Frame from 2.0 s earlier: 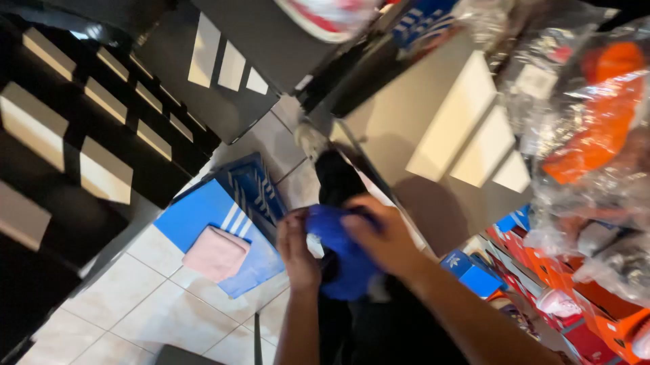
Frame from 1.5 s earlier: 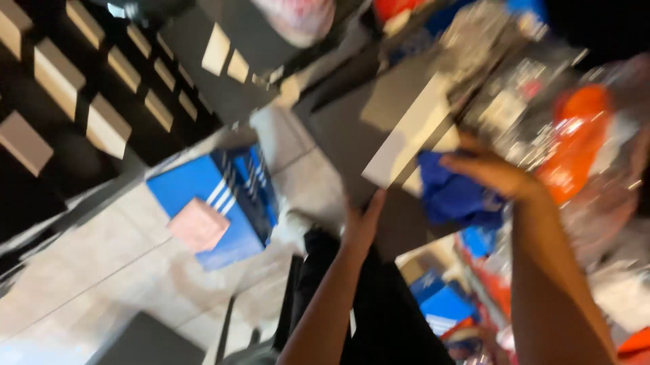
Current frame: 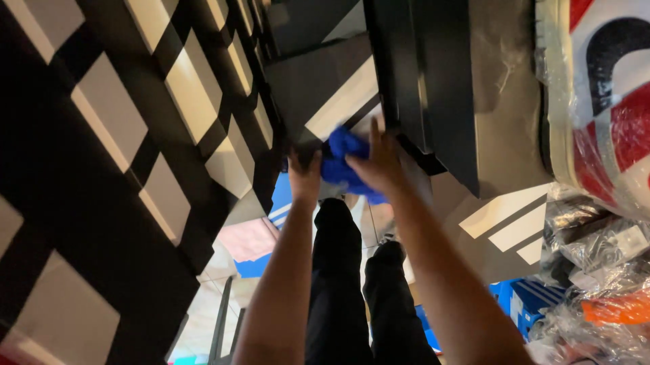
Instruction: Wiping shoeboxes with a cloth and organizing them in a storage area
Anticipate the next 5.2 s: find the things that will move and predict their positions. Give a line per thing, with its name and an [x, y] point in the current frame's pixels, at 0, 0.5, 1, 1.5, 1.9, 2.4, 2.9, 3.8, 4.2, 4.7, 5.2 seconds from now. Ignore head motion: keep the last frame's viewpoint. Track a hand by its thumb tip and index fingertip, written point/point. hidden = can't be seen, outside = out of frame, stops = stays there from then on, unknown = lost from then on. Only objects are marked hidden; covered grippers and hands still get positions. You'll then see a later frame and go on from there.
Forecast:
blue cloth: [348, 165] [345, 175] [398, 275] [524, 271] [496, 298] [412, 250] [387, 230] [374, 246] outside hidden hidden
black Adidas shoebox: [330, 101] [327, 82] [319, 68] [321, 66] [321, 66] [321, 66] [321, 66] hidden hidden hidden hidden
black Adidas shoebox: [490, 225] [490, 225] [490, 225] [495, 237] [463, 252] [366, 208] [350, 153] [326, 65] stops
left hand: [319, 151]/[299, 141] [311, 147]/[300, 143] [317, 143]/[303, 143] [410, 226]/[395, 199] [419, 250]/[392, 230] [347, 213]/[311, 188] [328, 199]/[312, 189] [311, 206]/[302, 197] outside unknown
right hand: [348, 154]/[378, 117] [354, 164]/[350, 163] [405, 245]/[395, 235] [524, 253]/[528, 224] [492, 292]/[492, 248] [401, 237]/[412, 204] [408, 203]/[415, 186] [389, 224]/[387, 210] outside/[409, 345] unknown

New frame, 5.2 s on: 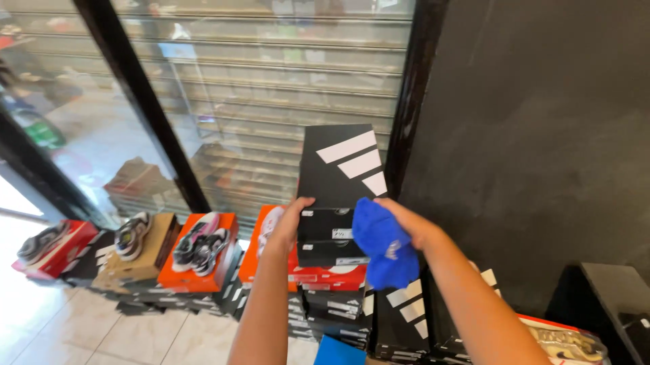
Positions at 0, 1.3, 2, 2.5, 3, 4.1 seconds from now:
blue cloth: [384, 244] [442, 362] [417, 355] [395, 248] [400, 266] [432, 336]
black Adidas shoebox: [342, 170] [410, 286] [400, 292] hidden hidden hidden
black Adidas shoebox: [330, 253] [330, 253] [330, 253] [330, 253] [348, 206] [398, 280]
left hand: [316, 197]/[310, 193] [398, 310]/[383, 292] [397, 338]/[393, 328] [300, 231]/[284, 212] [319, 236]/[308, 213] [386, 307]/[367, 288]
right hand: [368, 198]/[369, 218] [440, 337]/[438, 326] [422, 329]/[435, 329] [399, 213]/[390, 208] [392, 229]/[388, 232] [423, 305]/[423, 304]

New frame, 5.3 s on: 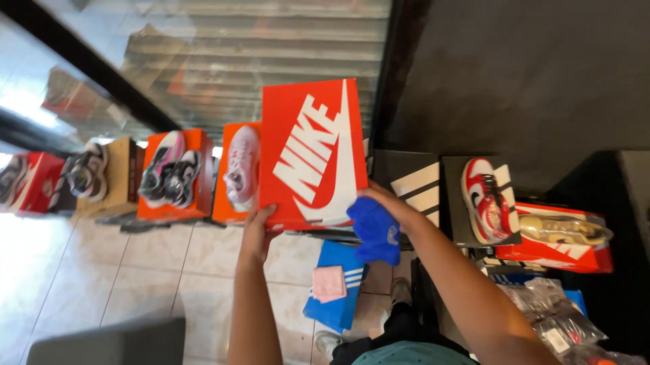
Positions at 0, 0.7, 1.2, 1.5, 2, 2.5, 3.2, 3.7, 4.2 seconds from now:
blue cloth: [375, 230] [503, 270] [472, 255] [489, 253] [480, 235] [424, 291] [368, 302] [375, 293] [347, 277]
red Nike shoebox: [312, 154] [440, 184] [417, 187] [420, 185] [420, 183] [420, 183] [420, 183] hidden hidden
folded pink cloth: [328, 284] [328, 284] [328, 284] [328, 284] [328, 284] [328, 284] [328, 284] [330, 282] outside
left hand: [277, 203]/[265, 189] [425, 223]/[396, 199] [390, 231]/[372, 214] [388, 232]/[371, 215] [374, 231]/[368, 223] [304, 296]/[307, 301] [327, 329]/[327, 329] [337, 284]/[338, 277] outside
right hand: [346, 191]/[352, 177] [485, 224]/[482, 213] [454, 218]/[456, 216] [469, 216]/[468, 221] [459, 207]/[455, 210] [398, 271]/[396, 269] [358, 286]/[355, 284] [373, 280]/[368, 278] [351, 267]/[348, 262]

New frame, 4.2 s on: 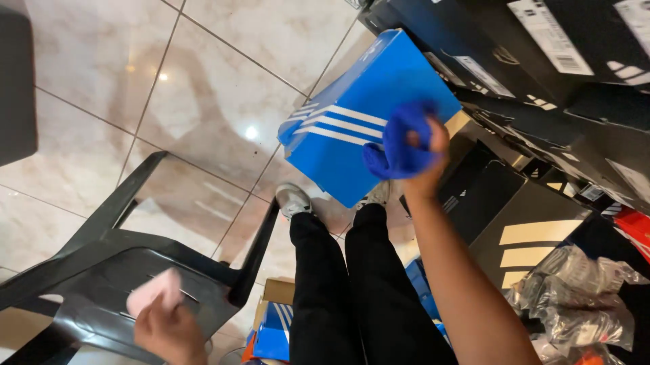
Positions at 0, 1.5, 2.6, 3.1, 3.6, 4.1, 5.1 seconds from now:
blue cloth: [402, 144] [356, 144] [445, 173] [412, 171] [417, 86] [412, 73] [357, 76]
folded pink cloth: [155, 294] [160, 306] stops
blue Adidas shoebox: [368, 122] [372, 117] [397, 124] [377, 122] [360, 126] [349, 129] [340, 151]
left hand: [174, 306]/[172, 284] [317, 159]/[308, 130] [347, 182]/[331, 144] [346, 197]/[337, 168] [327, 179]/[297, 129] [327, 180]/[298, 134] [329, 174]/[270, 163]
right hand: [425, 132]/[424, 116] [348, 171]/[326, 141] [456, 158]/[422, 152] [417, 159]/[422, 152] [384, 108]/[415, 78] [408, 68]/[408, 84] [323, 93]/[339, 89]

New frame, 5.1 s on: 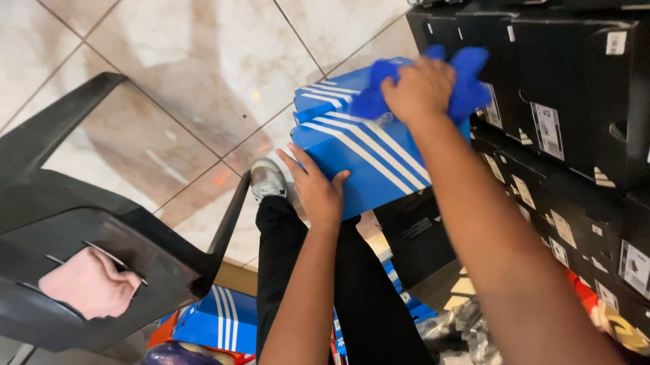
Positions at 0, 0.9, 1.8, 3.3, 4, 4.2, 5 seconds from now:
blue cloth: [421, 86] [283, 157] [302, 170] [446, 112] [372, 100] [374, 119] [354, 129]
blue Adidas shoebox: [378, 157] [388, 148] [392, 158] [398, 154] [406, 135] [398, 139] [417, 141]
left hand: [351, 175]/[291, 146] [293, 143]/[279, 144] [308, 171]/[290, 163] [342, 117]/[365, 75] [317, 119]/[334, 78] [310, 133]/[325, 93] [329, 171]/[337, 130]
right hand: [378, 89]/[393, 91] [387, 141]/[447, 106] [454, 174]/[490, 190] [444, 137]/[483, 116] [366, 109]/[391, 92] [396, 108]/[408, 99] [359, 137]/[386, 113]

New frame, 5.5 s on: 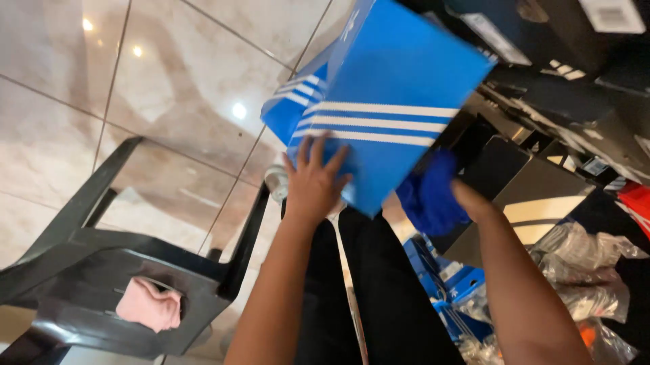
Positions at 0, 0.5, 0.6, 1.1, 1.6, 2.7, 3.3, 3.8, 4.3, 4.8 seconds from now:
blue cloth: [432, 198] [398, 165] [396, 178] [280, 308] [156, 352] [331, 83] [318, 101] [300, 46] [290, 57] outside
blue Adidas shoebox: [391, 106] [377, 95] [369, 102] [221, 237] [143, 326] [150, 289] stops
left hand: [349, 174]/[351, 149] [337, 144]/[306, 104] [329, 156]/[297, 113] [231, 338]/[189, 316] [168, 364]/[183, 348] [287, 120]/[261, 90] [276, 124]/[272, 100] [277, 116]/[250, 101] [280, 115]/[271, 110] [278, 114]/[267, 112]
right hand: [418, 170]/[422, 183] [376, 136]/[392, 124] [374, 148]/[387, 127] [240, 304]/[235, 255] outside/[106, 325] [318, 120]/[315, 85] [310, 136]/[297, 119] [285, 84]/[276, 65] [259, 82]/[272, 75] [345, 18]/outside

